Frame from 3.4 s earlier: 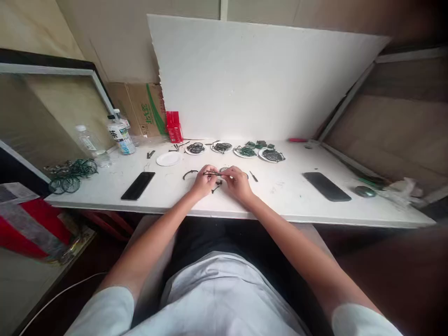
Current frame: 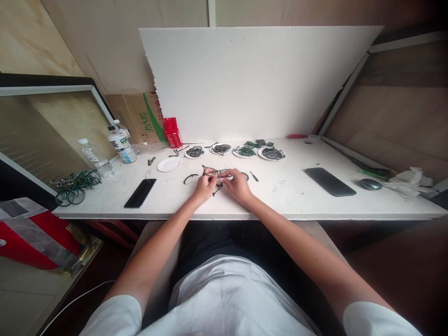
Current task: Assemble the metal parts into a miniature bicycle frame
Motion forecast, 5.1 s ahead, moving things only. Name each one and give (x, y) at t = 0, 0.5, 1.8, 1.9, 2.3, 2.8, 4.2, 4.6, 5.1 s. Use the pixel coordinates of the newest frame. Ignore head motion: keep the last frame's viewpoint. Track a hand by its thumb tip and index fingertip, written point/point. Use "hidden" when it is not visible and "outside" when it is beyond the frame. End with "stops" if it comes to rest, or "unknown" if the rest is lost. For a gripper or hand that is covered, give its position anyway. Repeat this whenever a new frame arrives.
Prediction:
dark miniature bicycle frame: (211, 173) (213, 172) (206, 171) (205, 170) (199, 168) (193, 165) (206, 174) (205, 171) (201, 167)
left hand: (217, 175)/(217, 178) (220, 177)/(219, 180) (211, 172)/(209, 171) (210, 171)/(208, 170) (201, 169)/(202, 167) (199, 164)/(197, 161) (209, 181)/(209, 176) (211, 178)/(209, 172) (210, 172)/(205, 165)
right hand: (221, 178)/(221, 177) (221, 180)/(223, 181) (233, 182)/(222, 175) (234, 182)/(222, 176) (230, 184)/(220, 179) (229, 183)/(220, 182) (226, 182)/(221, 182) (226, 181)/(220, 179) (220, 182)/(216, 177)

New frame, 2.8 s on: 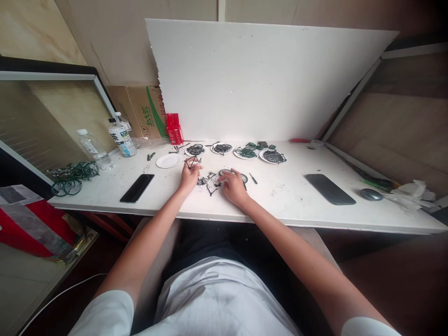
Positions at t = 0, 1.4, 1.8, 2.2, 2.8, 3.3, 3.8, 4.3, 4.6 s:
dark miniature bicycle frame: (193, 163) (205, 173) (204, 170) (200, 166) (205, 166) (208, 165) (201, 165) (201, 164) (201, 168)
left hand: (199, 163)/(196, 160) (207, 181)/(207, 175) (210, 177)/(207, 171) (209, 171)/(204, 164) (218, 177)/(217, 171) (216, 173)/(219, 172) (209, 169)/(212, 169) (204, 163)/(211, 170) (194, 157)/(210, 173)
right hand: (227, 184)/(218, 183) (224, 182)/(219, 182) (224, 182)/(219, 180) (218, 183)/(215, 177) (216, 181)/(215, 177) (217, 180)/(217, 179) (219, 177)/(217, 177) (214, 183)/(214, 183) (218, 181)/(214, 179)

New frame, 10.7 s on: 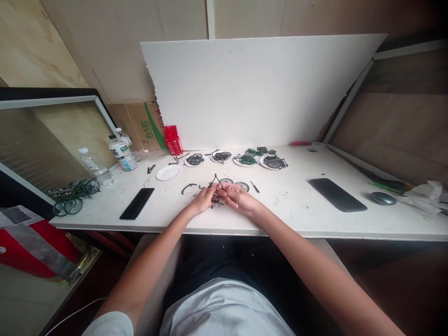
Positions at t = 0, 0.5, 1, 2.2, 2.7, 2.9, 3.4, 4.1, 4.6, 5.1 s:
dark miniature bicycle frame: (216, 185) (216, 185) (216, 182) (209, 165) (211, 167) (211, 166) (211, 166) stops
left hand: (217, 184)/(221, 191) (216, 183)/(221, 195) (216, 177)/(219, 191) (207, 166)/(209, 168) (208, 167)/(210, 169) (208, 167)/(211, 168) (210, 165)/(211, 171) (210, 165)/(211, 168) (212, 166)/(212, 166) (213, 169)/(214, 167)
right hand: (221, 191)/(222, 195) (226, 180)/(219, 187) (225, 175)/(221, 178) (214, 166)/(214, 162) (215, 166)/(214, 165) (215, 167)/(214, 164) (214, 167)/(215, 167) (215, 168)/(215, 168) (218, 166)/(217, 166) (220, 166)/(216, 165)

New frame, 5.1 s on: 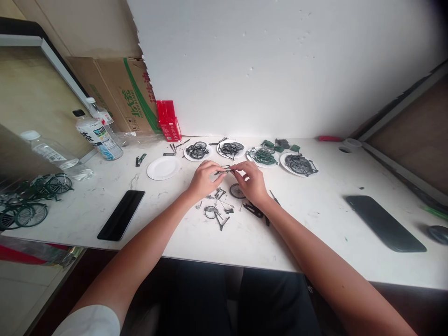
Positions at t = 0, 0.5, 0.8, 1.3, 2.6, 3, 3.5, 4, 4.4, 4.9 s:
dark miniature bicycle frame: (226, 168) (228, 167) (228, 168) (228, 171) (222, 180) (221, 180) (224, 179) (225, 171) stops
left hand: (225, 174)/(226, 172) (224, 176)/(227, 174) (223, 177)/(227, 175) (222, 179)/(227, 175) (175, 150)/(177, 150) (179, 150)/(180, 151) (189, 145)/(190, 146) (220, 163)/(219, 164) (220, 168)/(219, 168) (218, 167)/(218, 168)
right hand: (235, 171)/(229, 169) (232, 174)/(225, 174) (230, 175)/(223, 175) (229, 174)/(225, 170) (227, 175)/(225, 175) (227, 176)/(223, 176) (229, 174)/(227, 176) (230, 171)/(228, 171) (230, 170)/(232, 161) (236, 166)/(230, 168)

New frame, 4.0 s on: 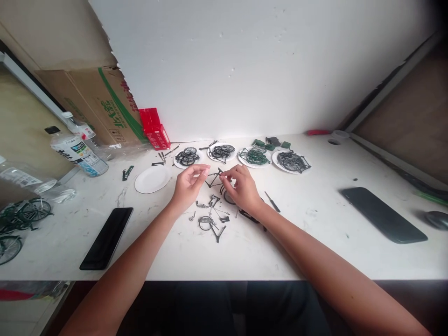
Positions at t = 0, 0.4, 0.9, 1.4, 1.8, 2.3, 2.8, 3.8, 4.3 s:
left hand: (209, 171)/(209, 171) (211, 176)/(210, 175) (208, 174)/(209, 176) (205, 172)/(204, 172) (215, 181)/(217, 180) stops
right hand: (221, 177)/(220, 178) (221, 177)/(222, 167) (226, 172)/(222, 174) (226, 172)/(223, 174) (221, 177)/(218, 178) stops

